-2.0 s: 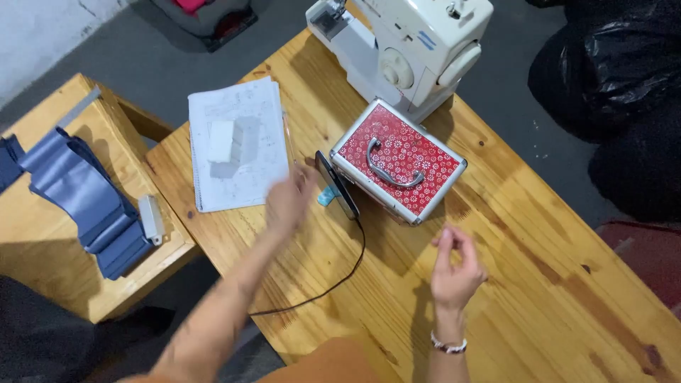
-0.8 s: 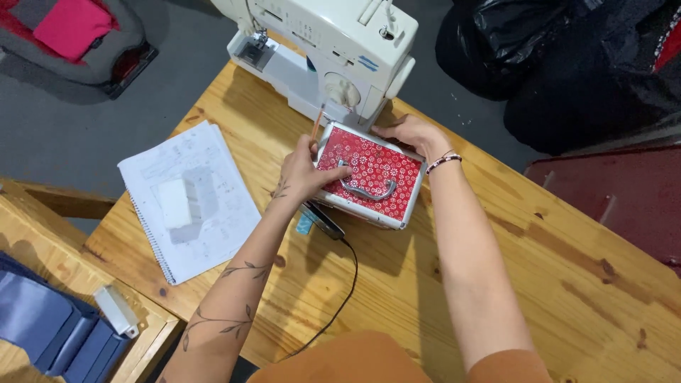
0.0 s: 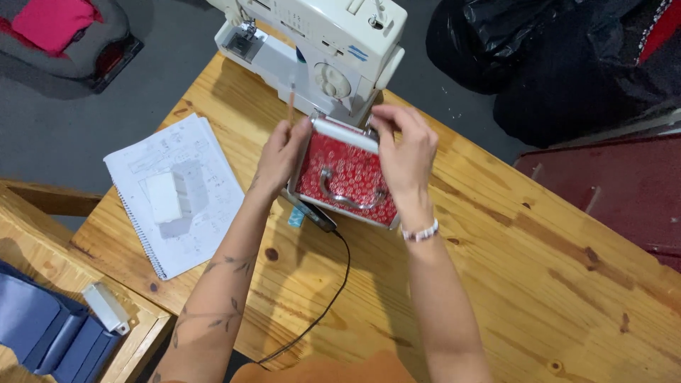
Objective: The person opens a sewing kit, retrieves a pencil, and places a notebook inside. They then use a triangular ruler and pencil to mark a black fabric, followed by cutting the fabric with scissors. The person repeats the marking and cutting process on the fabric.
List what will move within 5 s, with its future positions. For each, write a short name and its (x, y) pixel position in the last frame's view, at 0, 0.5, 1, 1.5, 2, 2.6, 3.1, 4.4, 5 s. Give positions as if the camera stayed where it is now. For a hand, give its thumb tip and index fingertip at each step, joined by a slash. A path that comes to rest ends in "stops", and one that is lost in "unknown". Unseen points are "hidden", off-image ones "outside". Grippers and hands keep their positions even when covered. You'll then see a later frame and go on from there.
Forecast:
red patterned sewing case: (343, 176) (353, 183) (345, 195) (343, 196) (344, 201) stops
orange pen with clear cap: (291, 104) (242, 170) (235, 193) (241, 176) (265, 116) (389, 197) (411, 166) (313, 108) (306, 114)
small purple spiral notebook: hidden (359, 178) (359, 178) (350, 182) (464, 195) (424, 228) (423, 218) stops
clear bag of thread spools: hidden (327, 153) (327, 153) (327, 153) (327, 153) (327, 153) hidden (321, 162) (360, 173)
pink highlighter: hidden hidden (353, 122) (353, 122) (353, 122) (353, 122) (378, 150) (324, 119) (374, 144)
green measuring tape: hidden (316, 185) (316, 185) (316, 185) (316, 185) (386, 173) (381, 176) (341, 148) (341, 148)
left hand: (314, 124)/(309, 140) (304, 213)/(264, 191) (293, 229)/(260, 198) (277, 230)/(258, 192) (298, 150)/(275, 146) (357, 206)/(378, 178) (369, 180)/(386, 158) (312, 150)/(295, 133) (315, 150)/(295, 136)
right hand: (374, 120)/(371, 113) (451, 151)/(451, 143) (379, 159)/(380, 150) (357, 173)/(366, 154) (481, 185)/(498, 173) (435, 206)/(451, 196) (426, 195)/(435, 183) (323, 186)/(328, 133) (362, 191)/(370, 165)

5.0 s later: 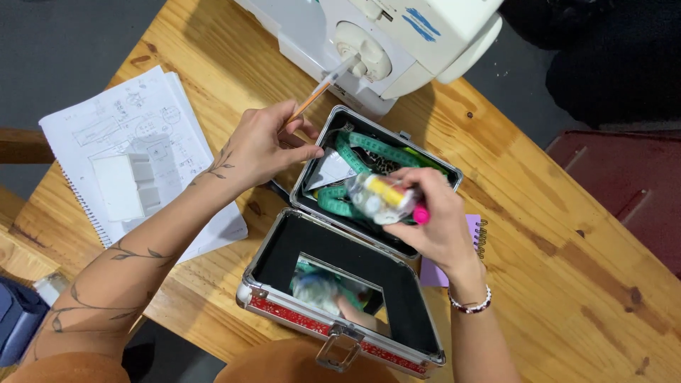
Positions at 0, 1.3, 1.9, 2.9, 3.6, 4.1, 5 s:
orange pen with clear cap: (313, 98) (307, 101) (310, 97) (307, 98) (233, 181) (245, 193) (248, 195)
clear bag of thread spools: (382, 199) (463, 232) hidden hidden (446, 256) (450, 247) (459, 229)
pink highlighter: (420, 215) (422, 246) stops
green measuring tape: (360, 170) (360, 170) (347, 179) (353, 195) (384, 230) stops
white triangular template: hidden hidden hidden hidden (515, 247) (425, 258) (455, 258)
left hand: (322, 153)/(293, 132) (320, 150)/(287, 136) (322, 150)/(289, 135) (321, 152)/(288, 138) (205, 312)/(286, 206) (277, 285)/(245, 236) (272, 288)/(246, 241)
right hand: (381, 220)/(399, 191) (486, 227)/(480, 212) (360, 189)/(350, 142) (385, 159)/(385, 162) (524, 252)/(519, 249) (443, 256)/(426, 224) (433, 240)/(475, 218)

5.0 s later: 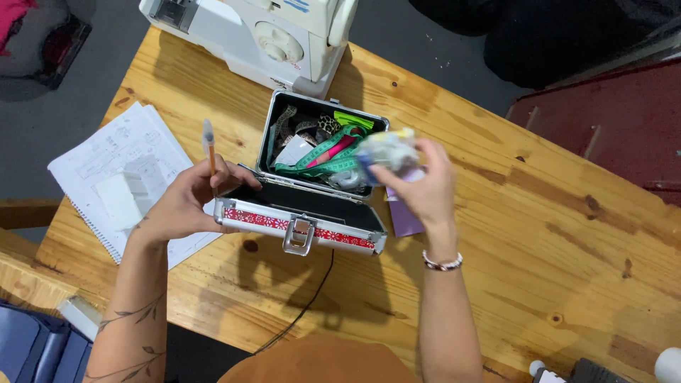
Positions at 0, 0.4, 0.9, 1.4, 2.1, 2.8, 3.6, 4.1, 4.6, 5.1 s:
small purple spiral notebook: (409, 202) (409, 202) (433, 160) (308, 149) (308, 145) (308, 145) (307, 147) (291, 140) (314, 147) (325, 155)
clear bag of thread spools: (386, 155) (348, 153) (348, 153) (349, 152) (350, 150) (347, 153) (305, 141) (250, 124) stops
white triangular template: (406, 194) (419, 196) (463, 193) hidden hidden (371, 180) hidden hidden (395, 194) (366, 166)
right hand: (371, 172)/(401, 148) (407, 174)/(438, 156) (458, 158)/(465, 149) (305, 123)/(307, 124) (353, 180)/(358, 147) (335, 171)/(351, 155) (324, 183)/(322, 130) (303, 157)/(317, 123) (363, 185)/(349, 166) (340, 139)/(335, 128)

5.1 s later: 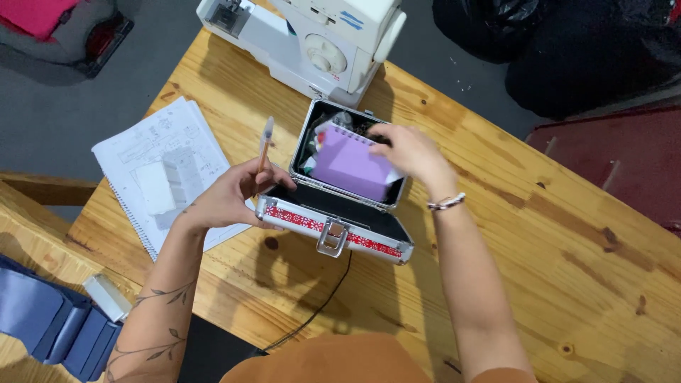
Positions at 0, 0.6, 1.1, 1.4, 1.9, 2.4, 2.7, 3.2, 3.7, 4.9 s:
red patterned sewing case: (344, 181) (346, 174) (356, 150) (349, 150) (350, 150) (347, 150) (348, 149) (350, 151) (340, 159) hidden
orange pen with clear cap: (264, 151) (257, 134) (287, 84) (291, 86) (292, 84) (290, 85) (292, 88) (293, 87) (290, 117) outside
white triangular template: (393, 177) (413, 174) (432, 171) (387, 173) (380, 150) (373, 152) (377, 147) (381, 124) hidden outside
left hand: (280, 229)/(260, 187) (291, 213)/(263, 174) (324, 125)/(284, 119) (325, 122)/(290, 117) (324, 124)/(289, 120) (322, 121)/(292, 119) (319, 120)/(291, 123) (319, 121)/(293, 124) (307, 128)/(289, 131) outside
right hand: (371, 149)/(366, 138) (374, 155)/(380, 136) (423, 122)/(419, 115) (357, 147)/(359, 114) (346, 136)/(367, 112) (347, 143)/(363, 100) (348, 143)/(364, 97) (350, 148)/(363, 112) (367, 126)/(366, 115) outside

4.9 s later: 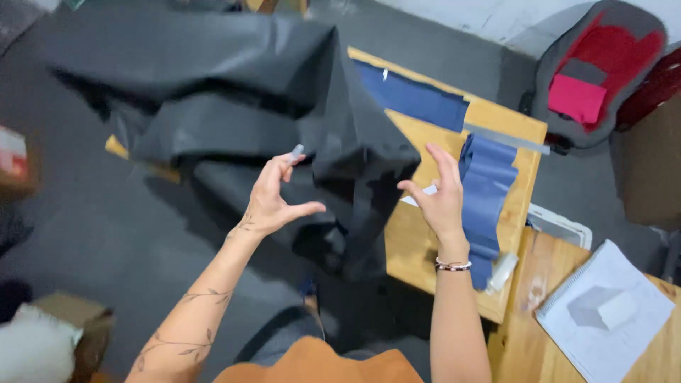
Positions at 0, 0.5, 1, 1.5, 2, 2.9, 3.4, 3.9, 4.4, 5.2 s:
orange pen with clear cap: (294, 157) (463, 87) (380, 137) (378, 132) (388, 140) (394, 136) (395, 135) (405, 148) (417, 164) (420, 174)
white triangular template: (417, 196) (425, 205) (377, 246) (395, 219) (405, 212) (422, 169) (413, 158) (413, 147) (419, 151) (415, 155)
large black fabric: (250, 122) (274, 103) (261, 141) (264, 138) (266, 144) (257, 154) (254, 159) (260, 170) stops
left hand: (326, 205)/(291, 185) (436, 125)/(426, 109) (375, 164)/(365, 148) (363, 156)/(361, 139) (376, 152)/(370, 148) (379, 153)/(375, 145) (381, 154)/(374, 145) (399, 145)/(396, 137) (401, 159)/(401, 157) (404, 153)/(408, 161)
right hand: (399, 182)/(428, 145) (429, 175)/(426, 179) (381, 223)/(376, 230) (401, 205)/(400, 207) (407, 195)/(406, 198) (442, 152)/(442, 155) (420, 167)/(419, 160) (409, 166)/(411, 155) (412, 156)/(416, 148) (411, 168)/(411, 158)

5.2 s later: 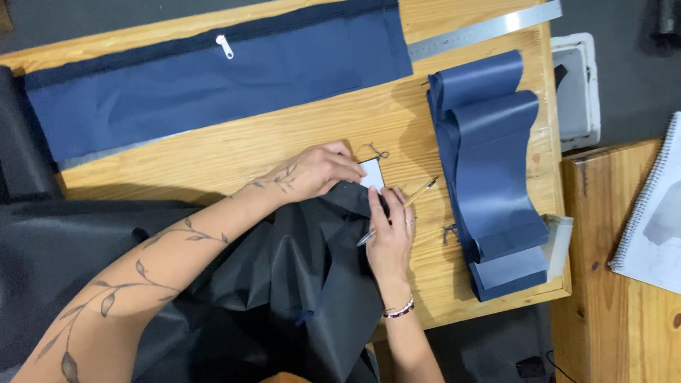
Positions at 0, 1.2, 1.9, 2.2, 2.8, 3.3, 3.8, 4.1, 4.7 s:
orange pen with clear cap: (398, 211) (400, 212) (400, 211) (401, 211) (402, 210) (403, 210) (410, 220) (411, 221) (424, 231)
left hand: (352, 176)/(364, 186) (340, 184)/(366, 172) (335, 186)/(367, 170) (359, 179)/(370, 172) (359, 176)/(367, 169) (366, 181)/(369, 179) (369, 174)/(371, 179) (365, 175)/(374, 182) (367, 182)/(369, 174)
right hand: (379, 208)/(369, 189) (380, 204)/(375, 188) (380, 205)/(373, 188) (381, 204)/(375, 188) (381, 205)/(375, 188) (381, 205)/(375, 188) (383, 207)/(388, 195) (383, 209)/(386, 196) (399, 219)/(401, 208)

